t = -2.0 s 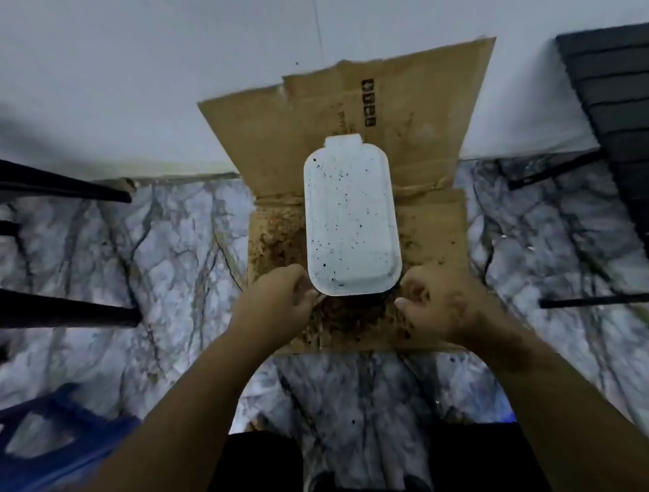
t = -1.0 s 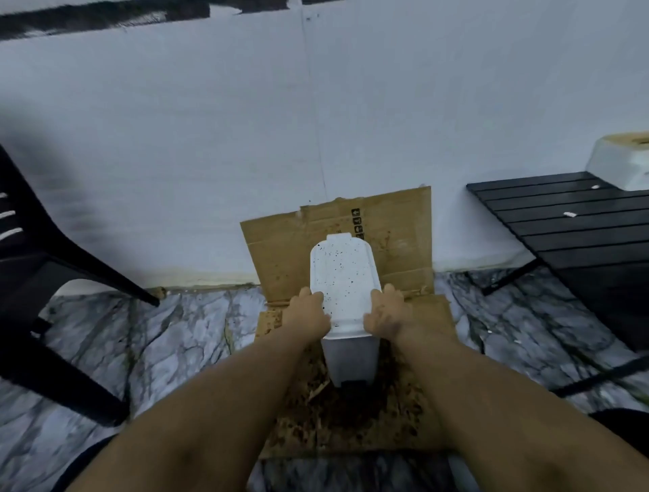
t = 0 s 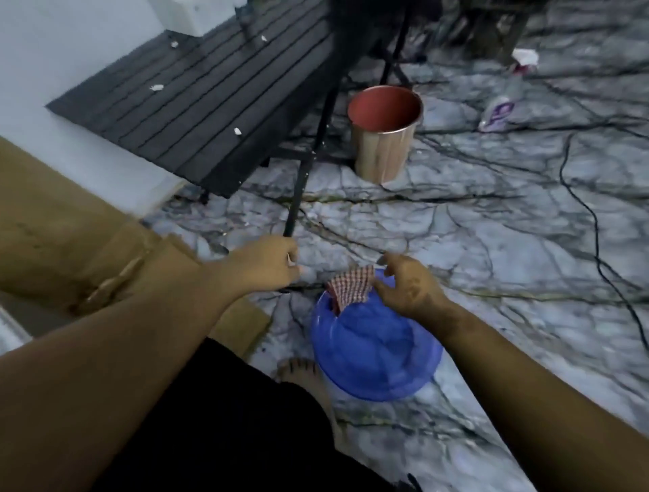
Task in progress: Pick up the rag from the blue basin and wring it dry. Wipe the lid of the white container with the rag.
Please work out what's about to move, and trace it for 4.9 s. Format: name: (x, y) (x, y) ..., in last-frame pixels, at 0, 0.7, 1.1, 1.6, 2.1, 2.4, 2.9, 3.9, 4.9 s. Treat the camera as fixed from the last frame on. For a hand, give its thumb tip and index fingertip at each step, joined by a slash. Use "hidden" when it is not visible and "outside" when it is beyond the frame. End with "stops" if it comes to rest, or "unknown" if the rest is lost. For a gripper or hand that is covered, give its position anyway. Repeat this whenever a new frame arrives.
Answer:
white lidded container: (12, 330) (12, 330) (12, 330) (12, 330) (12, 330) (12, 330) (12, 330) (12, 330) (70, 335)
red and white checkered rag: (350, 287) (350, 287) (348, 286) (349, 274) (293, 238) outside outside outside outside
left hand: (301, 268)/(292, 264) (334, 305)/(325, 288) (335, 283)/(329, 282) (335, 270)/(334, 269) (265, 209)/(263, 211) outside outside outside outside
right hand: (372, 280)/(381, 264) (405, 305)/(413, 292) (358, 265)/(362, 267) (355, 271)/(360, 267) (300, 215)/(299, 193) outside outside outside outside

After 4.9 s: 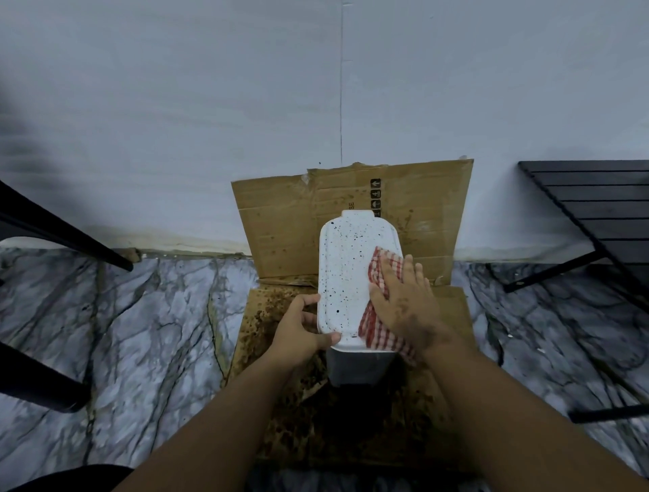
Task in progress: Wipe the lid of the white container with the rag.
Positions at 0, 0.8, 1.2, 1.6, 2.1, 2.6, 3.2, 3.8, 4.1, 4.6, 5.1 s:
red and white checkered rag: (383, 301) (372, 254) (350, 269) (367, 240) (369, 292) (350, 275) (350, 267) (360, 279) (348, 310) (378, 305) (380, 312)
left hand: (340, 341)/(322, 304) (340, 341)/(321, 303) (339, 341)/(320, 304) (338, 339)/(320, 302) (336, 340)/(320, 303) (333, 344)/(317, 300) (334, 346)/(322, 292) (333, 347)/(323, 295) (330, 352)/(331, 296) (336, 341)/(323, 294) (334, 342)/(326, 294)
right hand: (372, 284)/(387, 254) (361, 241)/(371, 215) (331, 255)/(328, 229) (354, 227)/(362, 205) (352, 282)/(348, 249) (326, 265)/(327, 237) (328, 257)/(329, 230) (338, 269)/(346, 241) (317, 308)/(322, 273) (368, 289)/(375, 261) (369, 302)/(375, 269)

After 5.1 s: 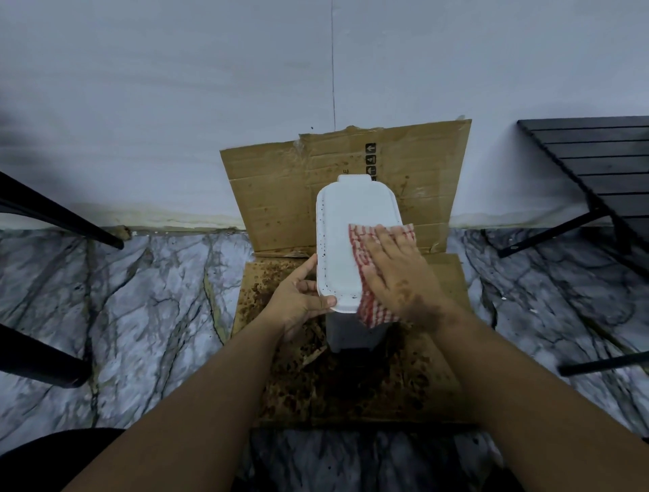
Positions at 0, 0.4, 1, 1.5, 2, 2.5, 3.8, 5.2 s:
red and white checkered rag: (379, 274) (380, 269) (392, 245) (392, 244) (390, 214) (401, 301) (389, 249) (364, 179)
left hand: (334, 305)/(323, 259) (335, 246)/(312, 250) (347, 250)/(317, 243) (373, 242)/(361, 209) (369, 243)/(358, 209) (370, 245)/(359, 212) (358, 240)/(346, 212) (362, 243)/(352, 210)
right hand: (367, 263)/(373, 231) (377, 252)/(390, 224) (384, 230)/(398, 206) (390, 228)/(399, 206) (390, 194)/(387, 184) (410, 277)/(410, 254) (390, 260)/(393, 239) (363, 181)/(363, 182)

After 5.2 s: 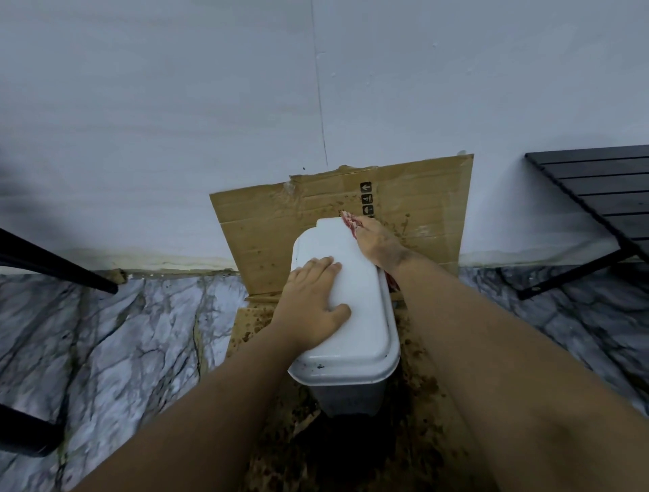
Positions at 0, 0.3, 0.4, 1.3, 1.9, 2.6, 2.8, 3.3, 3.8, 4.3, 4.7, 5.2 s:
white lidded container: (344, 314) (346, 315) (345, 315) (342, 320) (342, 317) (337, 314) (324, 314) (299, 316) (291, 314) (287, 313) (293, 313) (302, 314)
red and white checkered rag: (353, 224) (364, 227) (373, 235) (383, 341) (376, 329) (377, 308) (357, 281) (316, 340) (320, 319) (306, 318) (308, 250) (333, 318)
left hand: (347, 302)/(339, 261) (350, 303)/(343, 262) (350, 303)/(342, 261) (346, 301)/(337, 264) (342, 294)/(342, 260) (341, 281)/(335, 255) (319, 280)/(316, 256) (287, 284)/(286, 263) (282, 284)/(282, 261) (271, 284)/(273, 262) (268, 283)/(270, 261) (296, 284)/(294, 259)
right hand: (352, 226)/(351, 228) (365, 233)/(356, 244) (377, 242)/(362, 242) (395, 339)/(391, 310) (367, 361)/(363, 324) (376, 296)/(377, 276) (347, 263)/(354, 245) (311, 355)/(325, 330) (324, 314)/(326, 284) (304, 323)/(310, 294) (306, 241)/(299, 243) (335, 315)/(341, 288)

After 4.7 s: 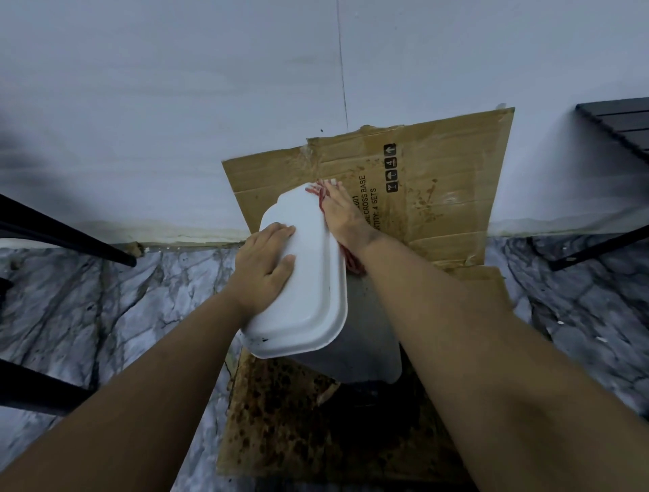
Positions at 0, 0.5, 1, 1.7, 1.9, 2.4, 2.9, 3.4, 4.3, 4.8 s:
white lidded container: (316, 284) (327, 285) (366, 288) (364, 284) (367, 283) (368, 284) (373, 288) stops
red and white checkered rag: (331, 218) (361, 288) (417, 332) (400, 254) (408, 281) (384, 235) (376, 227) (373, 235) (369, 271) (350, 266)
left hand: (290, 252)/(290, 230) (321, 252)/(317, 227) (375, 248)/(367, 221) (383, 222)/(384, 197) (380, 208)/(379, 187) (350, 209)/(343, 196) (357, 250)/(344, 223) (351, 265)/(345, 231) (380, 268)/(368, 227) (376, 266)/(355, 223)
right hand: (329, 208)/(321, 210) (364, 286)/(369, 257) (417, 328)/(431, 297) (393, 266)/(396, 243) (398, 300)/(405, 269) (367, 249)/(368, 225) (366, 249)/(361, 219) (368, 259)/(379, 224) (402, 269)/(410, 238) (399, 263)/(411, 236)

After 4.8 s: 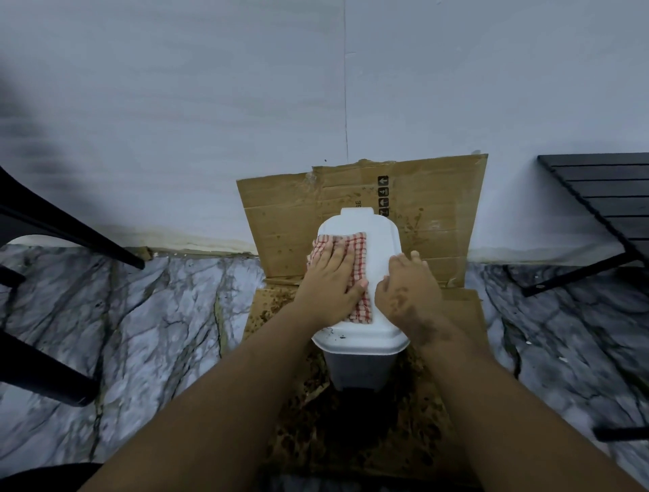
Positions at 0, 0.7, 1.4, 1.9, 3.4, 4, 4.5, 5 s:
red and white checkered rag: (343, 276) (333, 244) (342, 227) (332, 251) (337, 306) (340, 224) (336, 227) (329, 254)
left hand: (364, 276)/(348, 241) (344, 245)/(329, 216) (350, 230)/(347, 210) (338, 248)/(336, 228) (340, 291)/(335, 267) (343, 223)/(333, 206) (337, 227)/(339, 212) (325, 252)/(327, 232)
right hand: (383, 275)/(395, 254) (368, 277)/(370, 253) (358, 267)/(366, 243) stops

